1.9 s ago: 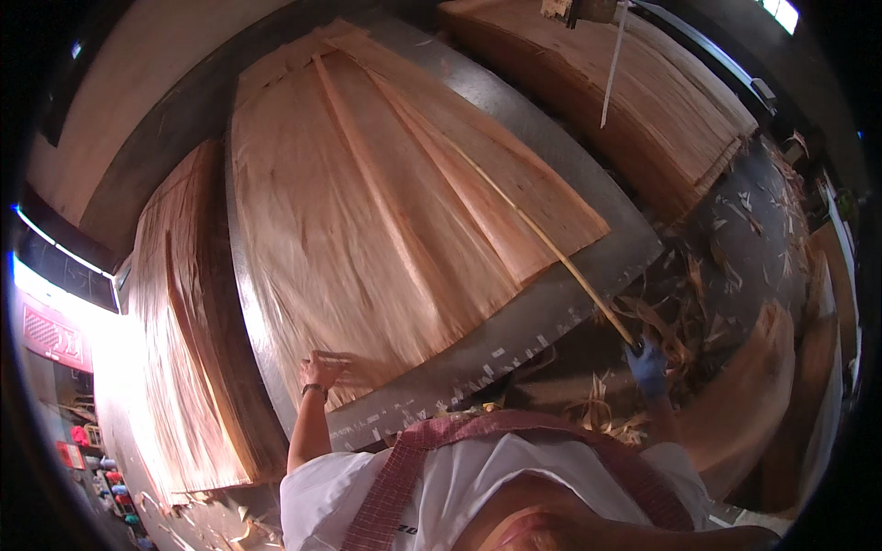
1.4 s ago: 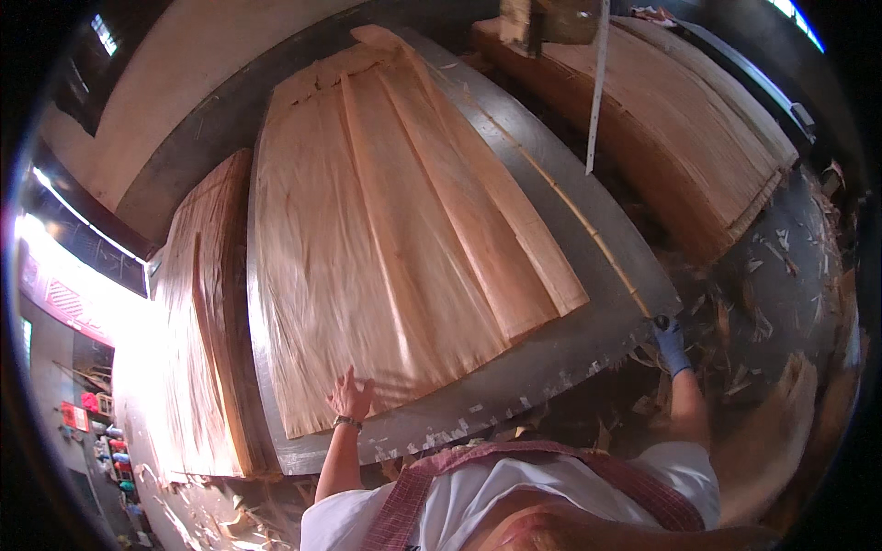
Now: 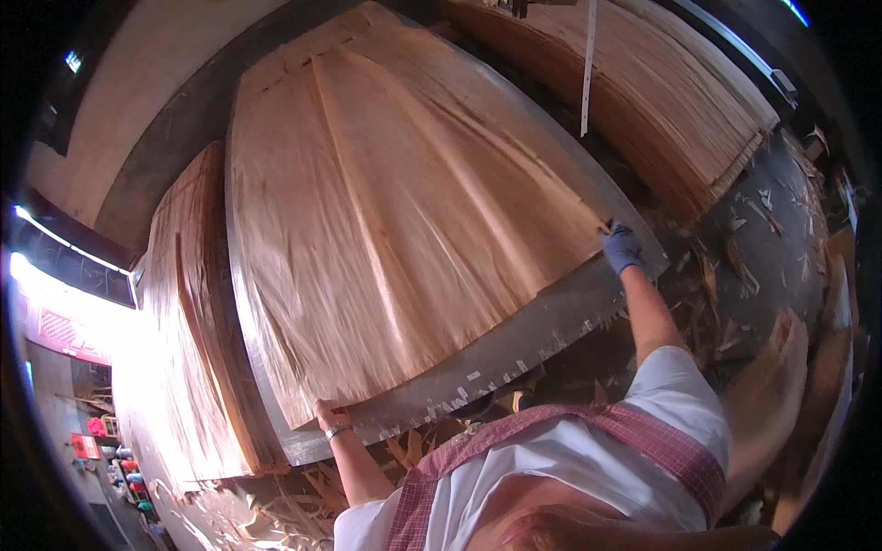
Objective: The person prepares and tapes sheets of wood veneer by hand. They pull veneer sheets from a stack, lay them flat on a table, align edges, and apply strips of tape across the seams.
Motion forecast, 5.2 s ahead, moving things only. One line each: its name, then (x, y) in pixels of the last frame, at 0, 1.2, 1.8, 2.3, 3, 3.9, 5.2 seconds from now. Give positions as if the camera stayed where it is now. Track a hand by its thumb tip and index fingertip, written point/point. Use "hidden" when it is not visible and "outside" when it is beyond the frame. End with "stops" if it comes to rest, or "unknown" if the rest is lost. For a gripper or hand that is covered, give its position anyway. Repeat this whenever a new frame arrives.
large wood veneer sheet: (393, 200) (400, 206) (406, 214) (394, 218) (401, 206) (417, 200) (417, 200)
long bamboo stick: (517, 145) (479, 169) (463, 175) (457, 174) (462, 184) (657, 43) hidden
white veneer tape strip: (588, 69) (588, 69) (588, 69) (588, 69) (588, 69) (574, 11) (713, 173)
left hand: (318, 395)/(328, 396) (306, 405)/(311, 400) (318, 421)/(333, 420) (307, 411)/(318, 409) (308, 425)/(309, 428) (565, 51)/(556, 52) (689, 183)/(681, 187)
right hand: (602, 232)/(613, 228) (569, 287)/(581, 279) (579, 295)/(591, 287) (570, 293)/(583, 282) (544, 314)/(558, 308) (705, 89)/(700, 80) (711, 186)/(678, 166)

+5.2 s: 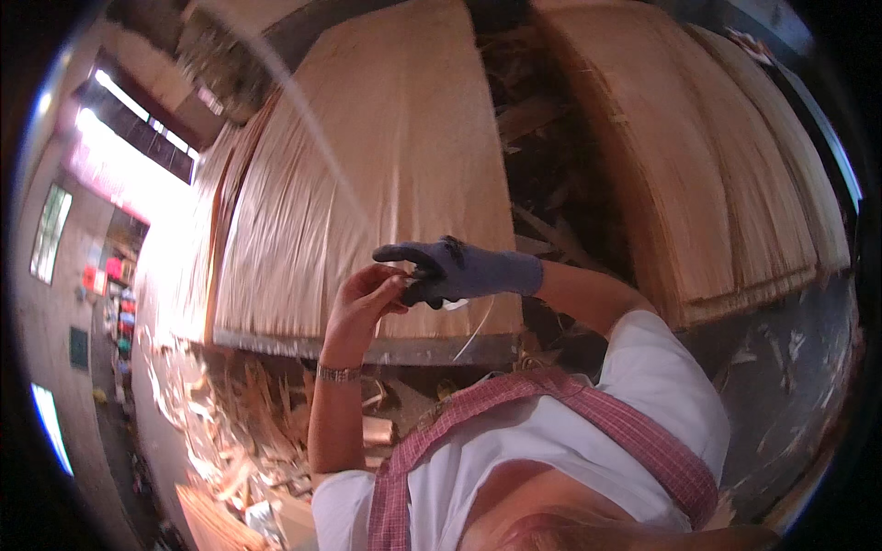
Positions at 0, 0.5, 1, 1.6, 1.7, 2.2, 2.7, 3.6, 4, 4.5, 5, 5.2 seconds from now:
white veneer tape strip: (413, 280) (317, 369) (384, 345) (387, 356) (375, 359) (238, 416) (300, 368) (541, 186) (530, 101) (523, 43) (505, 18) (501, 12)
left hand: (394, 276)/(401, 277) (264, 375)/(264, 379) (326, 360)/(323, 359) (322, 365)/(320, 362) (306, 365)/(304, 361) (175, 435)/(173, 438) (428, 417)/(416, 415) (474, 161)/(471, 160) (518, 98)/(515, 97) (517, 43)/(515, 43) (498, 18)/(497, 18) (496, 11)/(494, 12)
right hand: (405, 292)/(384, 253) (385, 347)/(388, 345) (338, 385)/(337, 380) (352, 367)/(357, 364) (350, 362)/(355, 358) (346, 368)/(341, 367) (440, 420)/(429, 415) (634, 149)/(637, 146) (611, 135)/(610, 127) (605, 78)/(610, 73) (594, 59)/(597, 58) (584, 45)/(586, 44)

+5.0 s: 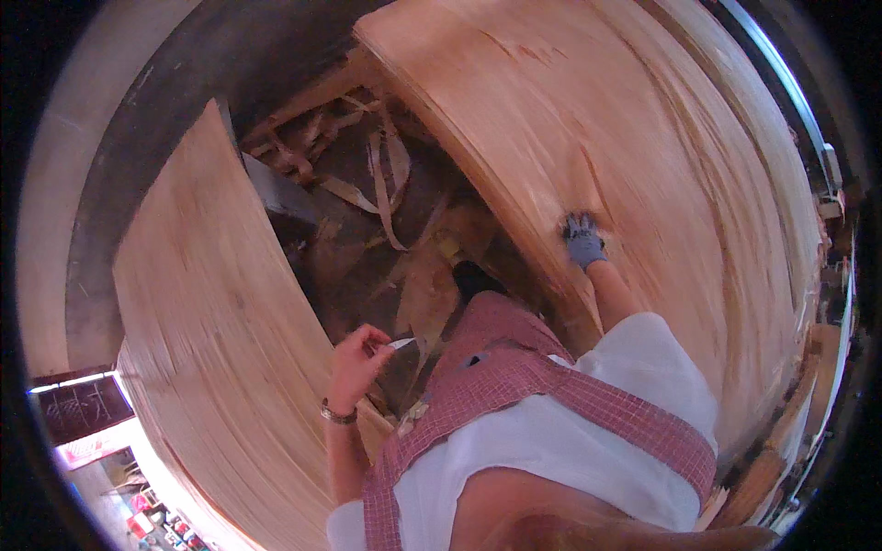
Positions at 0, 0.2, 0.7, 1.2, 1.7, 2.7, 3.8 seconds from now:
large wood veneer sheet: (214, 337) (214, 337) (214, 337) (214, 337) (214, 337) (214, 337) (233, 395)
white veneer tape strip: (401, 344) (367, 292) (254, 231) (156, 221) (184, 277) (233, 326) (205, 268)
small metal knife: hidden hidden hidden hidden (178, 296) (224, 319) (204, 343)
left hand: (388, 354)/(382, 347) (355, 298)/(349, 293) (244, 237)/(238, 242) (245, 334)/(232, 358) (245, 290)/(224, 309) (240, 313)/(232, 336) (224, 332)/(216, 345)
right hand: (566, 225)/(567, 210) (537, 188)/(537, 175) (265, 222)/(265, 230) (126, 199)/(113, 206) (183, 302)/(190, 302) (227, 319)/(234, 313) (207, 344)/(211, 340)

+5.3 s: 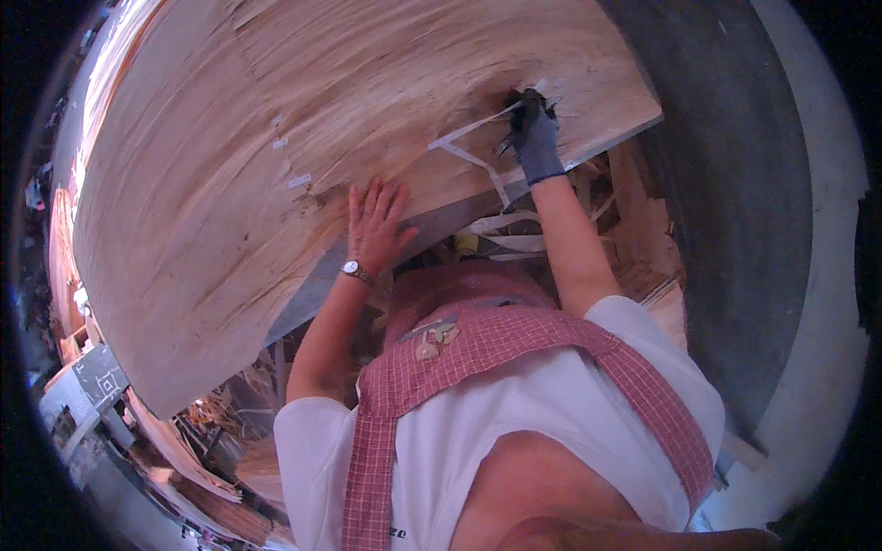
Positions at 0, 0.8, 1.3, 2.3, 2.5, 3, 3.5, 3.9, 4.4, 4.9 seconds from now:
large wood veneer sheet: (269, 152) (271, 160) (261, 181) (260, 189) (225, 189) stops
white veneer tape strip: (455, 145) (611, 169) (739, 132) hidden hidden (362, 73) outside outside (327, 82) (323, 117)
small metal knife: (510, 138) hidden hidden hidden hidden hidden hidden hidden (305, 45) (300, 71)
left hand: (415, 230)/(404, 187) (415, 241)/(405, 198) (439, 262)/(428, 222) (376, 236)/(327, 222) (394, 223)/(349, 199) (396, 211)/(352, 191) (357, 218)/(315, 199) (298, 117)/(261, 104) (287, 118)/(259, 96) (263, 92)/(253, 71)
right hand: (530, 91)/(525, 92) (703, 148)/(693, 138) (779, 117)/(782, 106) unknown

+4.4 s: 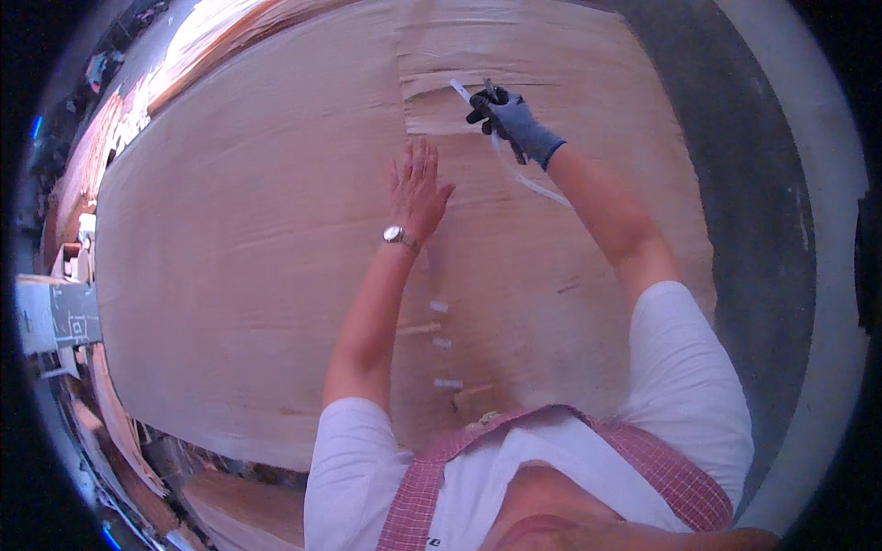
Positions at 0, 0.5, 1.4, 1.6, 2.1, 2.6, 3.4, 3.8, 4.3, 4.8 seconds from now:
white veneer tape strip: (510, 168) (498, 203) (521, 211) (526, 211) (523, 218) (590, 186) (702, 230) (704, 240) (707, 247) (649, 195)
small metal knife: (502, 117) (492, 142) (501, 100) (531, 129) (533, 136) (623, 121) hidden hidden hidden hidden
left hand: (447, 182)/(430, 143) (431, 140)/(429, 110) (437, 134)/(447, 120) (472, 113)/(483, 97) (494, 127)/(499, 110) (510, 170)/(512, 132) (535, 216)/(529, 167) (593, 328)/(605, 280) (591, 330)/(607, 282) (591, 303)/(600, 259)
right hand: (472, 95)/(470, 98) (464, 118)/(460, 126) (484, 108)/(487, 113) (505, 108)/(501, 114) (505, 118)/(509, 127) (599, 83)/(591, 85) (812, 120)/(804, 127) (811, 152)/(804, 156) (814, 189)/(819, 198) (749, 60)/(744, 46)

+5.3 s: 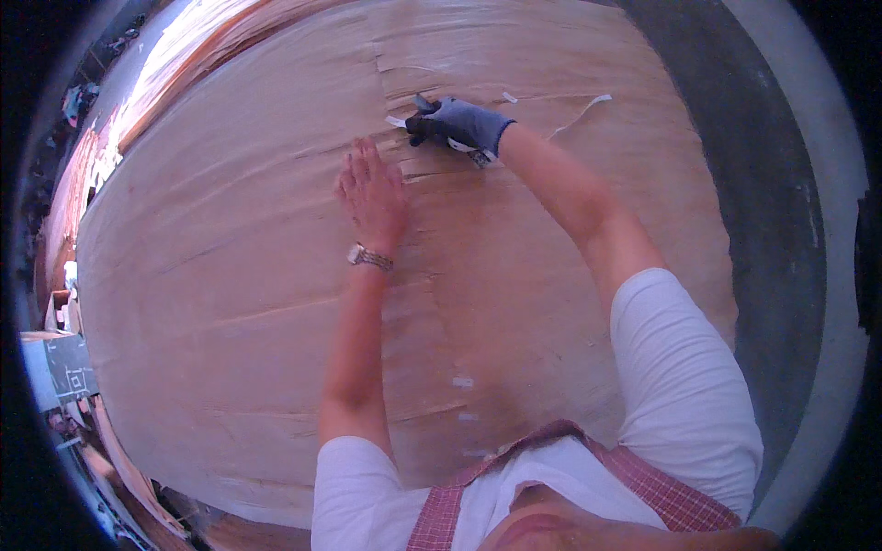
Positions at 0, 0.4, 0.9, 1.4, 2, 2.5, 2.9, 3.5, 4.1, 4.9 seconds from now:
white veneer tape strip: (551, 135) (549, 134) (548, 135) (547, 133) (584, 117) (565, 120) (563, 113) (485, 112) (523, 139) (571, 116)
small metal knife: (444, 124) (445, 120) (439, 123) (437, 121) (430, 122) (423, 122) (403, 126) (449, 106) (501, 87) (626, 132)
left hand: (402, 172)/(377, 139) (394, 135)/(388, 114) (396, 138)/(394, 117) (402, 147)/(403, 122) (405, 149)/(403, 125) (512, 186)/(511, 163) (544, 172)/(538, 147) (543, 173)/(541, 142) (502, 156)/(468, 113) (501, 161)/(467, 121)
right hand: (408, 122)/(412, 130) (413, 127)/(418, 135) (409, 125)/(419, 132) (409, 126)/(419, 137) (447, 113)/(452, 106) (427, 141)/(440, 140) (410, 145)/(421, 141) (415, 63)/(415, 68) (465, 75)/(462, 82) (650, 94)/(641, 96)

